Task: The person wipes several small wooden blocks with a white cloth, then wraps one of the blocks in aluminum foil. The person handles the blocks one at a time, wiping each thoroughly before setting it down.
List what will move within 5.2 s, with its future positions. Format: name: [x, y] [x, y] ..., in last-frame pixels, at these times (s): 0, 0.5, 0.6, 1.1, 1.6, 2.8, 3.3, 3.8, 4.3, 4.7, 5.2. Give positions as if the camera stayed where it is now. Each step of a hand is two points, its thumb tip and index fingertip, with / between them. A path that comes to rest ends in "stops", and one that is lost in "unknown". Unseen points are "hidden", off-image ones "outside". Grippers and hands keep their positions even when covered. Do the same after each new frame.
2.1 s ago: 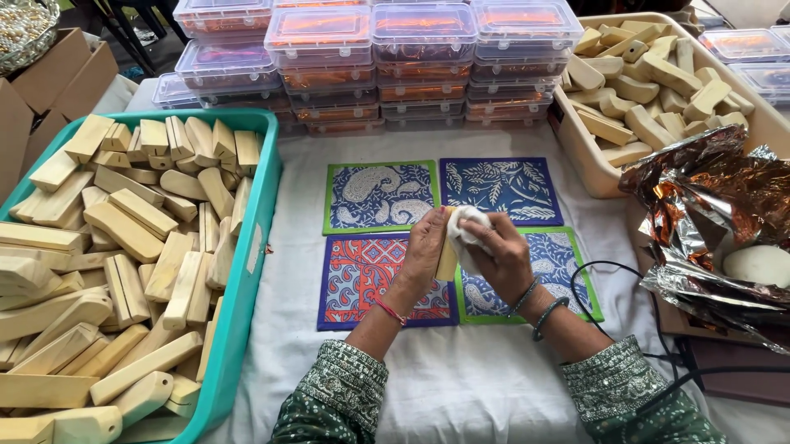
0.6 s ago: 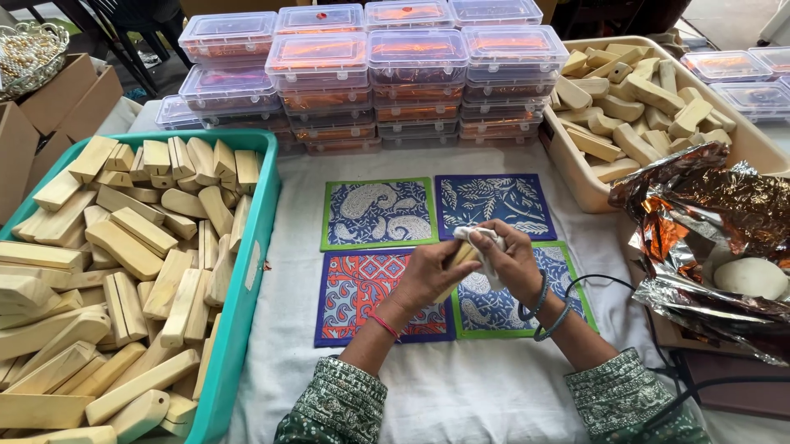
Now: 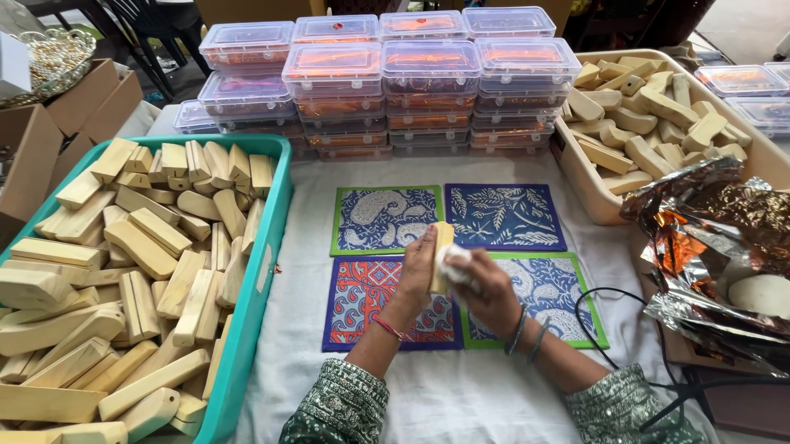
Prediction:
white cloth: [453, 265] [481, 233] [466, 243] [484, 231] [442, 273] [498, 238] [504, 227] [499, 224] [501, 228] [462, 249] [499, 236]
grooved wooden block: [441, 257] [452, 251] [450, 248] [454, 249] [427, 241] [454, 234] [464, 238] [463, 240] [461, 234] [464, 227] [478, 263]
left hand: [430, 228]/[452, 237] [444, 231]/[465, 248] [439, 230]/[461, 244] [445, 231]/[464, 245] [414, 221]/[425, 204] [442, 237]/[439, 222] [465, 251]/[456, 219] [470, 258]/[464, 223] [447, 233]/[464, 232] [437, 232]/[457, 228] [484, 259]/[492, 267]
right hand: [456, 276]/[451, 256] [472, 247]/[473, 223] [465, 254]/[465, 230] [474, 247]/[475, 224] [450, 294]/[434, 272] [490, 233]/[493, 215] [491, 235]/[496, 213] [494, 242]/[489, 218] [493, 236]/[494, 211] [462, 268]/[452, 246] [497, 231]/[497, 215]

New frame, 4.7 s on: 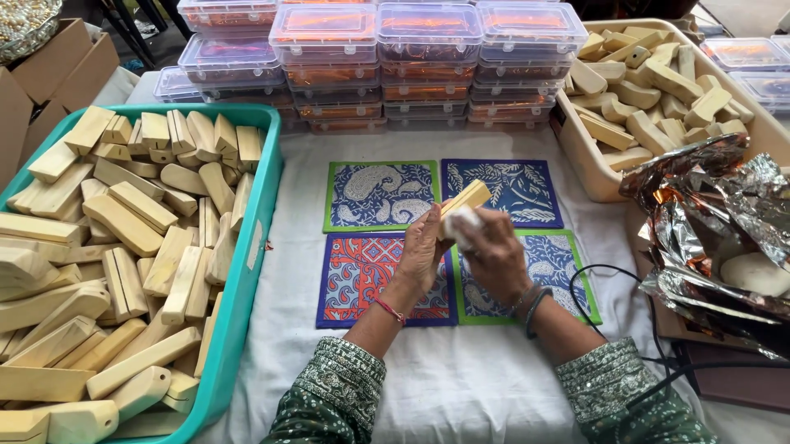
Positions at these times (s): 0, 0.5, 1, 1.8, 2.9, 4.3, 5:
white cloth: [460, 226] [499, 214] [442, 255] [476, 222] [451, 241] [513, 199] [491, 203]
grooved wooden block: [463, 203] [476, 241] [445, 217] [442, 221] [436, 217] [463, 204] [462, 213]
left hand: [435, 208]/[456, 205] [482, 237]/[490, 245] [425, 209]/[444, 213] [426, 205]/[447, 222] [423, 212]/[412, 185] [448, 216]/[454, 209] [467, 238]/[458, 199]
right hand: [460, 246]/[451, 223] [497, 208]/[497, 192] [445, 276]/[433, 251] [462, 243]/[463, 219] [438, 265]/[444, 225] [510, 208]/[514, 181] [489, 220]/[484, 196]

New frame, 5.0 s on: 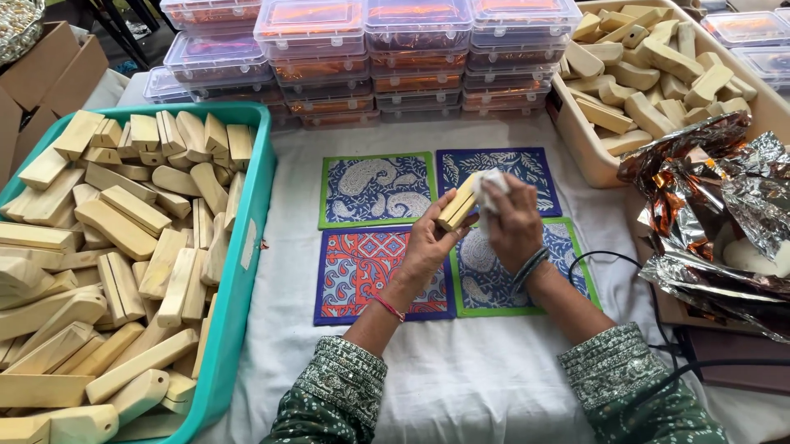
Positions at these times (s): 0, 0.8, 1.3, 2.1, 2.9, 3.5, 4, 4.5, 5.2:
white cloth: [489, 192] [501, 202] [496, 196] [505, 200] [457, 230] [469, 222] [464, 218] [487, 202] [488, 202]
grooved wooden block: [459, 203] [472, 203] [466, 204] [475, 214] [413, 168] [320, 250] stops
left hand: [465, 229]/[456, 190] [466, 230]/[466, 193] [456, 211]/[460, 193] [457, 213]/[470, 237] [415, 187]/[424, 191] [329, 258]/[307, 264] stops
right hand: [487, 209]/[481, 186] [506, 194]/[498, 180] [495, 200]/[499, 178] [498, 197]/[501, 178] [457, 244]/[449, 229] [471, 223]/[465, 207] [468, 223]/[462, 206] [490, 200]/[487, 185] [492, 198]/[489, 184]

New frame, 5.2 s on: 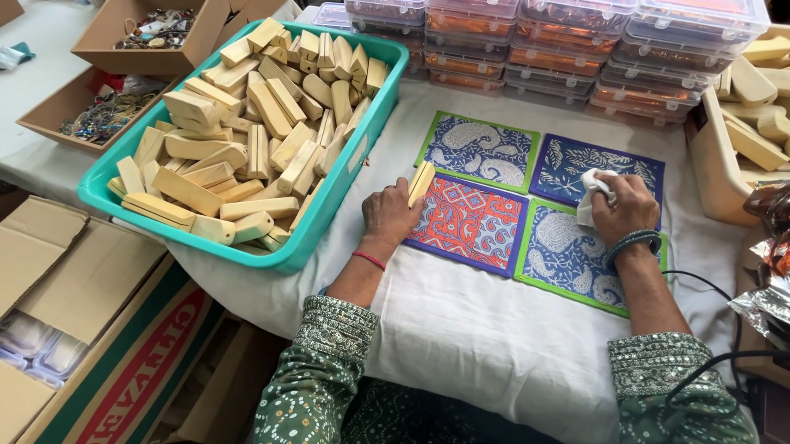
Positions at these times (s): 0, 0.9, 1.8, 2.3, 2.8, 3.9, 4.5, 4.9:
white cloth: [594, 192] [619, 181] [622, 169] [548, 160] [566, 176] [551, 180] [598, 160] [545, 189]
rounded wooden block: [296, 166] hidden [501, 127] [531, 170] [544, 187] [566, 160] [552, 176] [529, 171]
left hand: [423, 200]/[404, 197] [297, 145]/[277, 138] [476, 120]/[493, 128] [511, 152]/[541, 162] [534, 175]/[548, 192] [533, 164]/[551, 157] [546, 179]/[555, 157] [518, 157]/[534, 149]
right hand: [599, 190]/[601, 174] [629, 170]/[633, 162] [634, 166]/[638, 149] [542, 186]/[550, 153] [555, 191]/[560, 168] [555, 193]/[555, 173] [599, 166]/[603, 144] [550, 194]/[551, 175]

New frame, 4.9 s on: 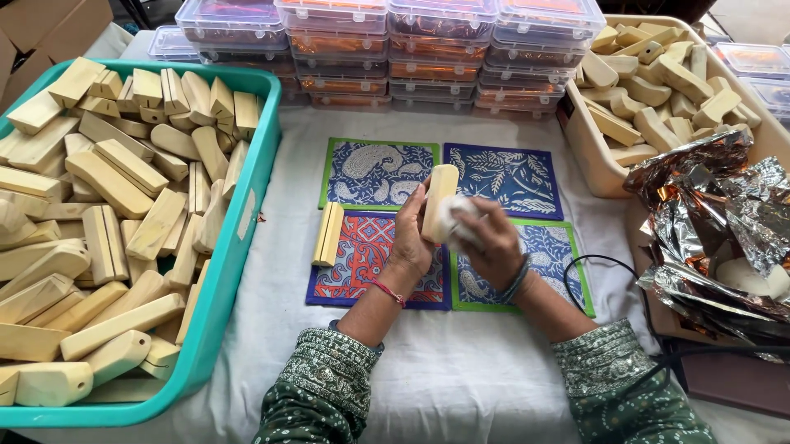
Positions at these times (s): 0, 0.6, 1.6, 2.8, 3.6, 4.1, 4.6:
white cloth: [460, 221] [454, 215] [444, 226] [496, 202] [468, 201] [452, 223] [486, 197]
rounded wooden block: [439, 203] [456, 213] [451, 202] [460, 216] [449, 222] [449, 204] [457, 214]
left hand: [425, 189]/[437, 176] [432, 192]/[459, 195] [416, 190]/[453, 183] [428, 195]/[456, 198] [432, 198]/[458, 202] [421, 188]/[450, 179] [447, 200]/[457, 185]
right hand: [466, 225]/[463, 205] [467, 223]/[464, 201] [448, 245]/[439, 221] [495, 194]/[493, 180] [461, 217]/[464, 198] [461, 228]/[457, 205] [487, 199]/[488, 178]

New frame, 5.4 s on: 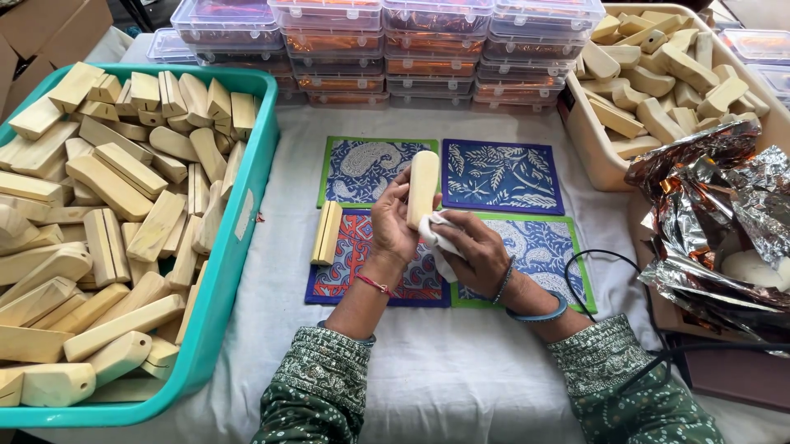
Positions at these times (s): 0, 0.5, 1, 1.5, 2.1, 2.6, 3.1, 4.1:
white cloth: [438, 238] [459, 217] [502, 191] [457, 221] [502, 194] [503, 190] [448, 227] [469, 198]
rounded wooden block: [422, 189] [443, 224] [466, 187] [442, 207] [474, 221] [472, 218] [463, 193] [454, 225]
left hand: [405, 187]/[415, 165] [437, 194]/[458, 199] [445, 196]/[444, 184] [431, 188]/[454, 192] [497, 247]/[470, 201] [456, 199]/[479, 204] [416, 190]/[460, 187] [436, 193]/[467, 206]
right hand: [439, 252]/[432, 227] [453, 220]/[449, 198] [507, 180]/[511, 172] [449, 223]/[457, 201] [496, 180]/[493, 183] [514, 180]/[508, 171] [441, 241]/[437, 212] [471, 204]/[475, 180]

